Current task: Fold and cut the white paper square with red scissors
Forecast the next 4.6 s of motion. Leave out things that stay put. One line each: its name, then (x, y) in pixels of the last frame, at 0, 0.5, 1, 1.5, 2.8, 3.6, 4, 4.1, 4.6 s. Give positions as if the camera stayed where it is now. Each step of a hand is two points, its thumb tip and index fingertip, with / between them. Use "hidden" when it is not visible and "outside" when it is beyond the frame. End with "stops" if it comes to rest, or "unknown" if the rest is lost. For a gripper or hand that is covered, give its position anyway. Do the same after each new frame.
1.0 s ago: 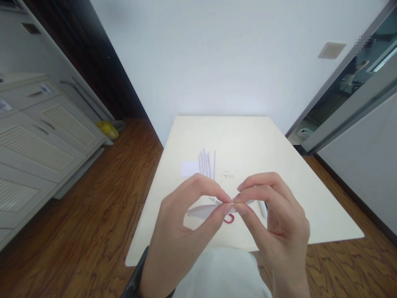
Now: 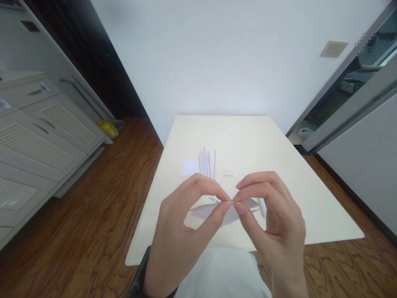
white paper square: (228, 213) (232, 212) (229, 208) (231, 208) (238, 227) (239, 236) (241, 246) stops
left hand: (223, 201)/(228, 206) (221, 200)/(227, 205) (222, 199)/(229, 204) (224, 199)/(234, 204) (228, 213)/(237, 220) (230, 222)/(238, 229) (232, 220)/(242, 228) (232, 219)/(242, 227) (231, 218)/(245, 219)
right hand: (239, 203)/(237, 205) (241, 201)/(238, 201) (239, 202)/(239, 204) (239, 203)/(241, 209) (246, 211)/(244, 217) (244, 217)/(243, 226) (246, 216)/(243, 223) (245, 216)/(243, 223) (248, 212)/(245, 214)

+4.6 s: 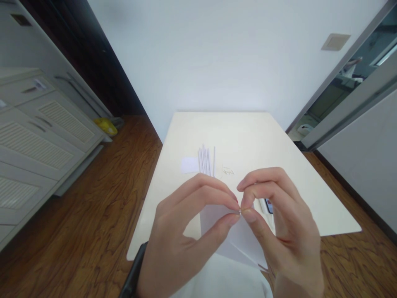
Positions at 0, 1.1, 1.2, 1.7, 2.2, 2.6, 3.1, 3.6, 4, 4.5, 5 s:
white paper square: (237, 240) (220, 255) (218, 254) (217, 232) (210, 235) (210, 240) (210, 239) (206, 244) (211, 244) stops
red-handled scissors: (228, 215) (228, 215) (228, 215) (226, 201) (221, 198) (223, 193) (243, 214) (231, 210) (230, 207) stops
left hand: (230, 214)/(243, 215) (221, 212)/(221, 221) (221, 210)/(221, 219) (224, 193)/(220, 202) (215, 196)/(214, 203) (212, 201)/(212, 206) (215, 205)/(214, 207) (213, 205)/(214, 208) (216, 203)/(214, 208) (217, 203)/(212, 205) (215, 201)/(214, 204)
right hand: (246, 208)/(243, 210) (249, 199)/(250, 196) (247, 205)/(248, 201) (230, 204)/(232, 198) (221, 199)/(221, 196) (227, 209)/(223, 192) (228, 223)/(243, 207) (224, 220)/(235, 205) (237, 222)/(237, 204) (237, 222)/(240, 206) (236, 216)/(243, 206)

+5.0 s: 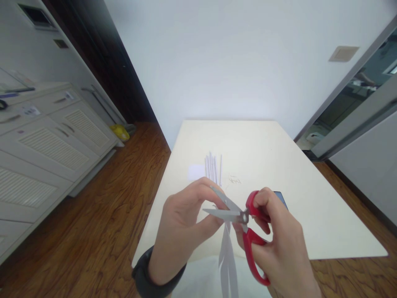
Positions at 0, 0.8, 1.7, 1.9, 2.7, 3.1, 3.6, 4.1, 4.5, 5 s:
white paper square: (228, 259) (231, 258) (228, 259) (227, 261) (236, 255) (234, 238) (233, 219) (232, 208) (229, 212) (239, 215)
red-handled scissors: (244, 219) (242, 213) (248, 218) (248, 220) (240, 192) (241, 202) (242, 216) (244, 231) stops
left hand: (230, 213)/(228, 216) (227, 210)/(226, 212) (225, 208)/(227, 210) (226, 209)/(227, 212) (223, 202)/(225, 208) (226, 200)/(227, 201) (225, 197)/(228, 192) (221, 188)/(219, 178) (223, 189)/(220, 179) (222, 196)/(227, 191)
right hand: (247, 229)/(255, 219) (246, 233)/(248, 213) (252, 232)/(256, 218) (252, 230)/(257, 218) (236, 193)/(242, 196) unknown

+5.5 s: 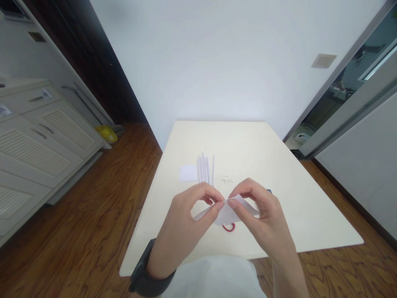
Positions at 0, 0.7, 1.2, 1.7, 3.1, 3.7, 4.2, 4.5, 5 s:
white paper square: (228, 213) (226, 231) (231, 229) (230, 237) (230, 224) (228, 220) (228, 221) (229, 221) (229, 215)
left hand: (219, 201)/(223, 206) (222, 205)/(226, 209) (222, 207)/(230, 213) (226, 208)/(231, 216) (225, 209)/(229, 215) (224, 208)/(229, 217) (224, 209)/(229, 218) (224, 209)/(228, 217) (221, 207)/(228, 213)
right hand: (232, 200)/(234, 204) (233, 205)/(231, 208) (235, 209)/(233, 214) (245, 216)/(232, 214) (239, 209)/(239, 212) (234, 211)/(236, 214) (236, 207)/(237, 214) (234, 206)/(235, 210) (235, 205)/(234, 206)

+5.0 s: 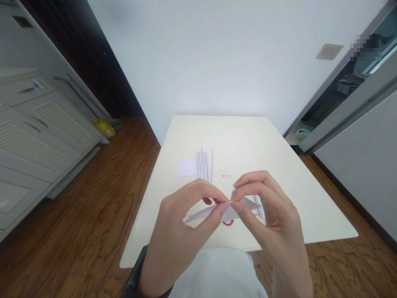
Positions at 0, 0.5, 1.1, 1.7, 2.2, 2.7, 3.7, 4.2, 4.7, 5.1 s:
white paper square: (228, 212) (233, 207) (198, 215) hidden hidden hidden hidden hidden hidden hidden
left hand: (220, 204)/(227, 210) (225, 201)/(233, 208) (190, 202)/(195, 209) (103, 236)/(76, 260) unknown
right hand: (234, 202)/(233, 203) (243, 204)/(242, 206) (210, 207)/(202, 210) unknown

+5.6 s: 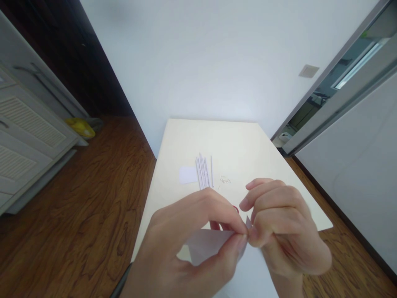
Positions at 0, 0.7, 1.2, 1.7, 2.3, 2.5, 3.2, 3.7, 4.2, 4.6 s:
white paper square: (242, 267) (241, 271) (240, 267) (240, 267) (244, 279) (237, 267) (242, 281) (244, 284) (246, 295) (243, 287)
left hand: (229, 229)/(242, 246) (238, 234)/(251, 255) (242, 235)/(246, 252) (248, 236)/(244, 248) (251, 247)/(251, 246) (231, 232)/(248, 234) (233, 229)/(243, 240) (233, 232)/(246, 237) (237, 226)/(244, 237) (247, 228)/(251, 236)
right hand: (254, 226)/(248, 243) (256, 228)/(250, 242) (255, 228)/(249, 244) (255, 228)/(251, 248) (259, 236)/(252, 244) (253, 222)/(250, 232) (246, 230)/(252, 238) (247, 229)/(251, 234) unknown

